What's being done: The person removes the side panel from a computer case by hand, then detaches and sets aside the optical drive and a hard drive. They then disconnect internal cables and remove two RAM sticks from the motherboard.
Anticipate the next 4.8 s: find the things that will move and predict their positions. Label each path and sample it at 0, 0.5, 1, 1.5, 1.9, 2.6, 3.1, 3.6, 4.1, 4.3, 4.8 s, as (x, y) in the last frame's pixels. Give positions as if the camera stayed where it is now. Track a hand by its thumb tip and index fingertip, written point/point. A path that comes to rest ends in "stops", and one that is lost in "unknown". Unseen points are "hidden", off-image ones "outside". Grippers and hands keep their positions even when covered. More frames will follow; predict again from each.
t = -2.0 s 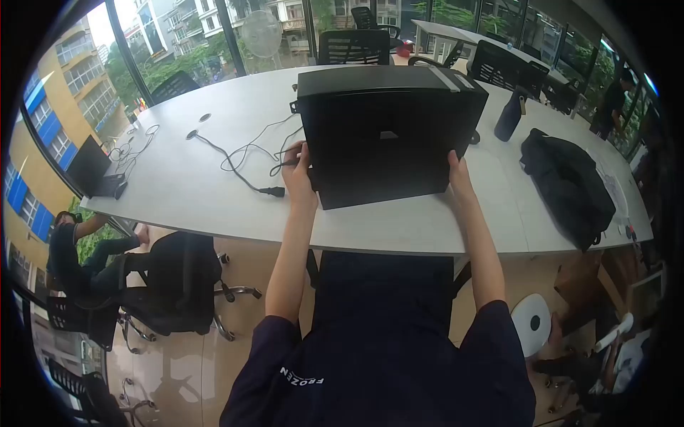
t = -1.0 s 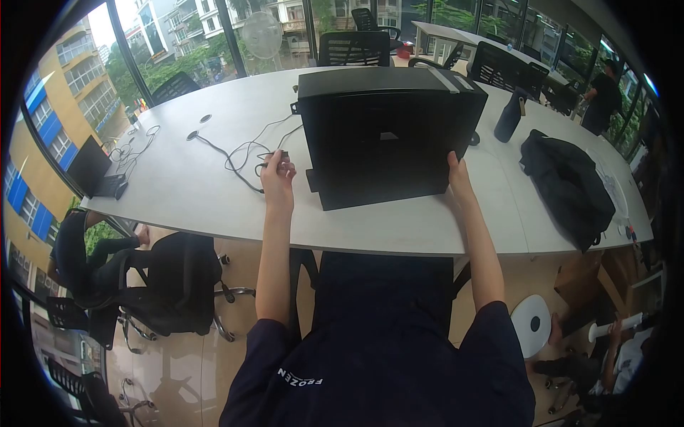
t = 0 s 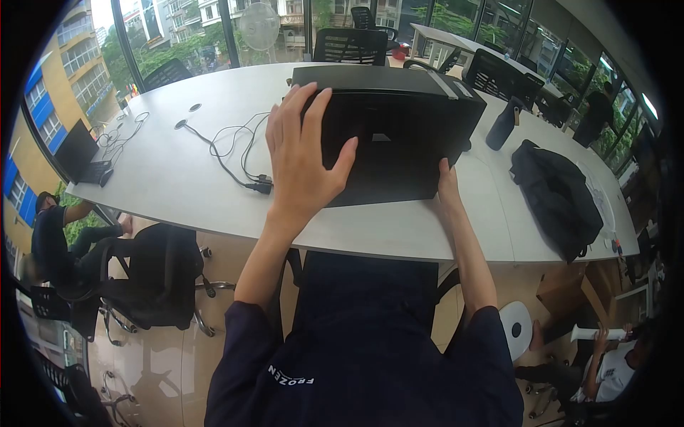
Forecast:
black computer case: (379, 128) (377, 128) (366, 123) stops
computer side panel, black outside and gray inside: (379, 147) (378, 147) (366, 143) (366, 143) (366, 143) (366, 148) (371, 172) (366, 230) (365, 259) (412, 275) (487, 285)
left hand: (350, 142)/(330, 91) (365, 117)/(353, 82) (349, 115)/(338, 79) (349, 115)/(340, 77) (346, 116)/(342, 75) (347, 121)/(344, 78) (338, 174)/(341, 139) (309, 270)/(284, 228) (265, 309)/(271, 260) (270, 332)/(315, 281) (402, 319)/(416, 261)
right hand: (444, 156)/(431, 148) (428, 165)/(430, 149) (419, 160)/(421, 151) (420, 160)/(421, 152) (421, 161)/(420, 151) (420, 163)/(421, 154) (429, 191)/(449, 171) (437, 233)/(436, 217) (449, 248)/(446, 244) (495, 263)/(489, 263) (555, 314)/(536, 287)

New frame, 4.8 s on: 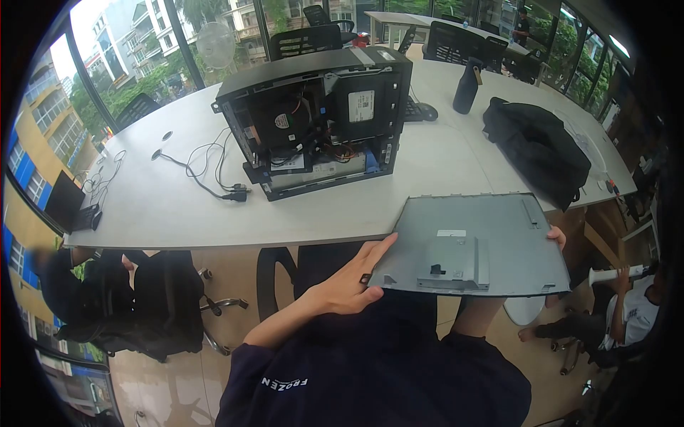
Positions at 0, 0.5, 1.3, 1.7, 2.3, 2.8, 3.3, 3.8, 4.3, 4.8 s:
computer side panel, black outside and gray inside: (470, 243) (475, 200) (449, 177) (446, 172) stops
black Dell optical drive: (359, 107) (359, 107) (359, 107) (359, 107) (359, 107) (359, 106) (359, 107) (350, 111) (376, 168) (396, 175)
left hand: (382, 294)/(392, 234) (423, 245)/(415, 201) (424, 219)/(409, 182) (418, 214)/(406, 185) (350, 172)/(343, 153) (326, 103)/(318, 100) (327, 101)/(321, 102) (318, 108)/(312, 105) (332, 136)/(332, 133) (343, 186)/(335, 207)
right hand: (553, 261)/(525, 236) (561, 232)/(554, 193) (511, 193)/(517, 198) (497, 190)/(511, 196) (465, 177)/(478, 161) (393, 182)/(397, 160) (376, 211)/(374, 200) (374, 211)/(373, 203) (382, 193)/(403, 158) (407, 183)/(406, 174)

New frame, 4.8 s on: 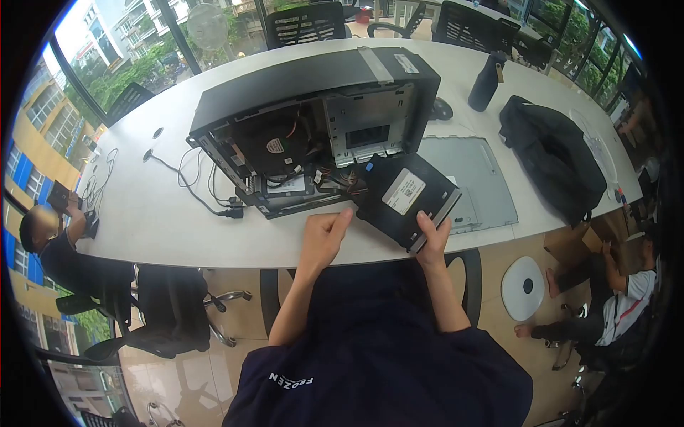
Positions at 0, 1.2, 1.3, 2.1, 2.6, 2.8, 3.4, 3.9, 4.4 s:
black Dell optical drive: (407, 196) (388, 202) (387, 202) (396, 203) (394, 205) (393, 205) (390, 207) stops
flat black SATA data cable: (324, 192) (318, 216) (316, 217) (319, 223) (317, 225) (316, 226) (312, 221) stops
left hand: (348, 214)/(339, 234) (339, 210)/(346, 235) (338, 212)/(345, 237) (355, 214)/(363, 228) (352, 212)/(356, 220) (350, 214)/(355, 218) (352, 215)/(352, 220) (347, 215)/(349, 217) (344, 215)/(347, 216)
right hand: (420, 214)/(418, 199) (410, 213)/(403, 193) (409, 215)/(402, 195) (416, 219)/(411, 196) (413, 219)/(408, 198) (412, 220)/(406, 199) (410, 221)/(404, 202) stops

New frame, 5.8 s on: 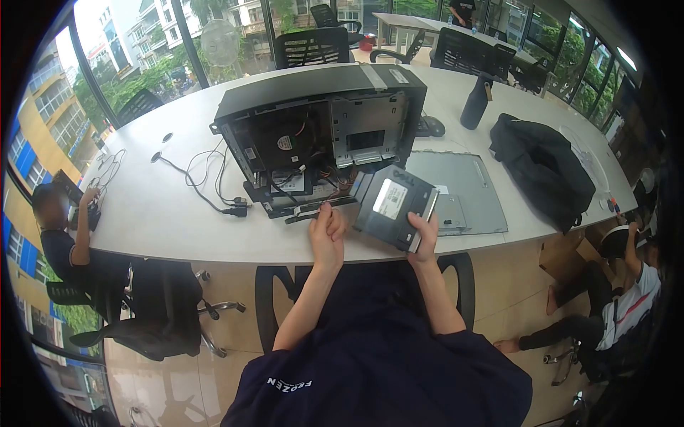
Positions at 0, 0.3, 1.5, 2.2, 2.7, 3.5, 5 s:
black Dell optical drive: (394, 204) (407, 209) (486, 191) (477, 189) (470, 190) stops
small hard drive with white label: (289, 183) (289, 183) (289, 183) (289, 183) (289, 183) (325, 227) (351, 242)
flat black SATA data cable: (300, 218) (310, 221) (320, 221) (312, 226) (301, 226) (315, 222) (318, 220)
multicolored power wires with black connectors: (337, 184) (342, 189) (351, 188) (342, 184) (340, 182) (345, 186) (353, 193)
left hand: (326, 206)/(334, 217) (342, 208)/(345, 227) (358, 213)/(353, 229) (343, 209)/(344, 204) (303, 208)/(305, 185) (346, 234)/(345, 207) (350, 226)/(343, 201)
right hand: (412, 214)/(410, 194) (426, 220)/(430, 196) (486, 202)/(509, 198) (492, 196)/(507, 197) (484, 196)/(498, 187) (348, 206)/(344, 195) (353, 208)/(351, 208)

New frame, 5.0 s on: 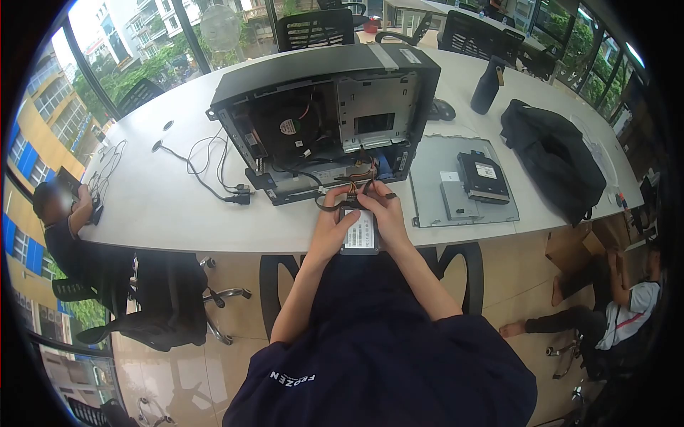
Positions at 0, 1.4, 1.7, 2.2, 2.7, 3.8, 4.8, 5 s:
left hand: (358, 213)/(350, 187) (351, 217)/(345, 181) (351, 216)/(344, 182) (350, 218)/(346, 183) (352, 220)/(348, 184) (362, 227)/(353, 185) stops
right hand: (361, 195)/(359, 194) (354, 201)/(360, 196) (355, 200)/(359, 196) (356, 203)/(361, 199) (357, 203)/(362, 200) (358, 198)/(355, 203) (368, 194)/(363, 194) (369, 228)/(368, 211)

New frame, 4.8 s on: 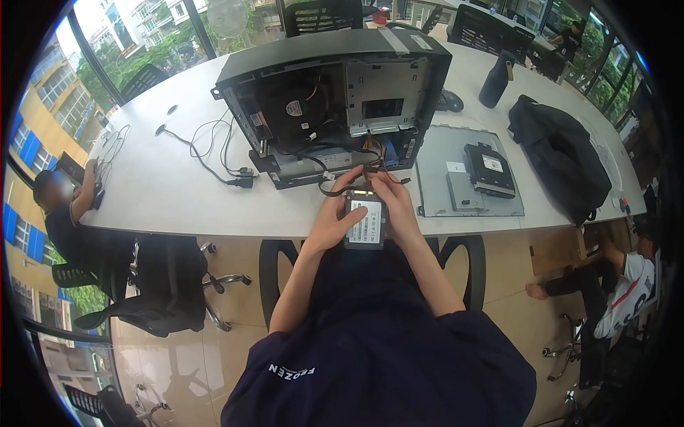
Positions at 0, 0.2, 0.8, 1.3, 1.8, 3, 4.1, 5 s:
small hard drive with white label: (364, 222) (367, 218) (465, 166) (470, 178) (447, 181) (434, 179) stops
left hand: (368, 211)/(359, 168) (368, 210)/(364, 169) (356, 199)/(366, 194) (365, 198)/(372, 202) (370, 192)/(375, 195) (369, 194)/(374, 195) (365, 197)/(370, 197) (359, 197)/(366, 189)
right hand: (374, 180)/(368, 180) (373, 215)/(373, 197) (472, 168)/(484, 154) (478, 175)/(484, 164) (462, 184)/(476, 166) (427, 200)/(443, 176) (370, 186)/(365, 173) (373, 194)/(366, 176)

